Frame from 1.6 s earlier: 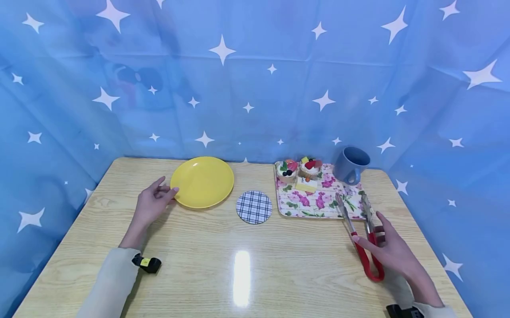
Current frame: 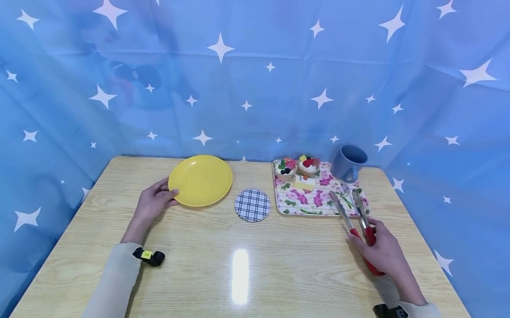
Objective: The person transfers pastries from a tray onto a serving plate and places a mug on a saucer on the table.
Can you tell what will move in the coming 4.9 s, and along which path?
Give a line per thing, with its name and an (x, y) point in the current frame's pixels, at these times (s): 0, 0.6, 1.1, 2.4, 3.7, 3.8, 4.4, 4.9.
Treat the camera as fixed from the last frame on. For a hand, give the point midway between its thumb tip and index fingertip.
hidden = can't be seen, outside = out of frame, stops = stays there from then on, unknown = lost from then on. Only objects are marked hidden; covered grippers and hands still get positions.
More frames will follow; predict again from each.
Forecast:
metal tongs with red handles: (359, 229) (358, 224) (352, 221) (337, 210) (328, 206) stops
right hand: (366, 227) (364, 224) (356, 220) (341, 210) (331, 205) stops

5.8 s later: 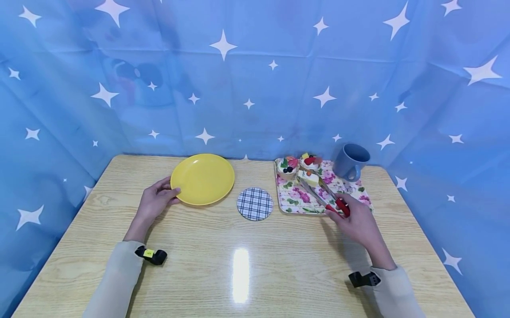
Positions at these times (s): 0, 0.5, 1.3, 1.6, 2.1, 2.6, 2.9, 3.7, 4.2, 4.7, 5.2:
metal tongs with red handles: (334, 204) (332, 203) (321, 199) (315, 196) (304, 193) (293, 192) (288, 191) (274, 189) (267, 186) (260, 183) (256, 182)
yellow and white cake slice: (308, 178) (305, 176) (293, 173) (287, 171) (276, 169) (265, 168) (260, 167) (247, 166) (241, 165) (234, 163) (230, 163)
right hand: (337, 204) (334, 204) (323, 200) (317, 198) (306, 195) (295, 192) (290, 192) (276, 189) (270, 187) (263, 184) (259, 183)

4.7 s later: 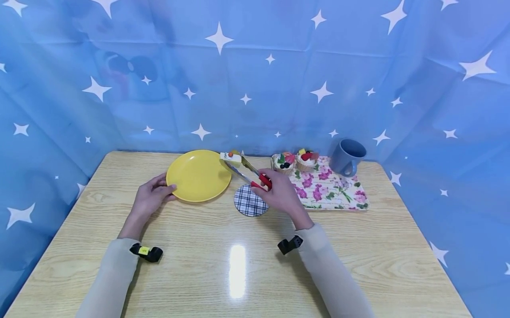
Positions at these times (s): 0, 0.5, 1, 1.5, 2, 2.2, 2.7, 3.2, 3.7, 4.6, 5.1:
metal tongs with red handles: (257, 179) (253, 178) (248, 177) (241, 174) (234, 174) (232, 174) (226, 172) stops
yellow and white cake slice: (231, 159) (227, 159) (221, 158) (214, 158) (209, 158) (206, 158) (202, 158) stops
right hand: (260, 180) (256, 179) (250, 177) (243, 175) (237, 175) (234, 174) (229, 173) (225, 172) (225, 173) stops

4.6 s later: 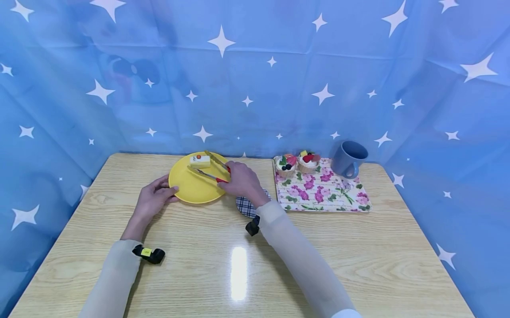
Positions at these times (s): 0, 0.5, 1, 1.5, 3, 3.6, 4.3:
metal tongs with red handles: (222, 174) (226, 175) (230, 175) (234, 176) (256, 181) (270, 180) (287, 178)
right hand: (227, 177) (230, 177) (234, 177) (238, 178) (260, 182) (275, 180) (290, 178)

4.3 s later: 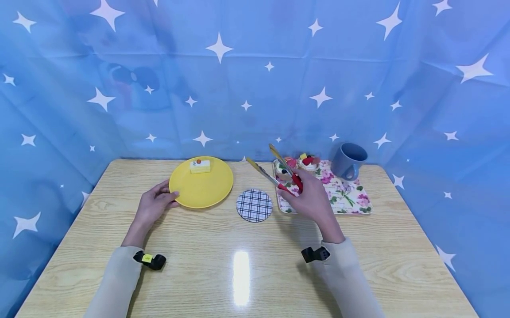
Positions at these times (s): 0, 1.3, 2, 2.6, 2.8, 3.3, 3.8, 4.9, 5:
metal tongs with red handles: (287, 181) (306, 181) (308, 183) stops
right hand: (290, 181) (309, 181) (311, 182) (310, 184) (310, 187) (310, 190) (311, 189) stops

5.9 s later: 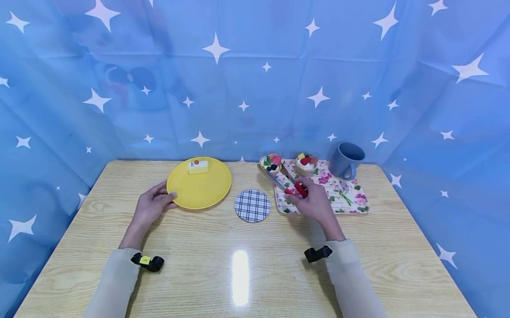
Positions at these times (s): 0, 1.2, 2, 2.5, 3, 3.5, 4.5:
metal tongs with red handles: (293, 187) (281, 191) (267, 192) (258, 192) (250, 192) (243, 192) (231, 192)
cream tart with dark berries and green leaves: (271, 165) (257, 167) (243, 170) (233, 171) (223, 171) (216, 172) (202, 173)
right hand: (296, 188) (284, 191) (271, 194) (261, 194) (253, 193) (246, 193) (233, 194)

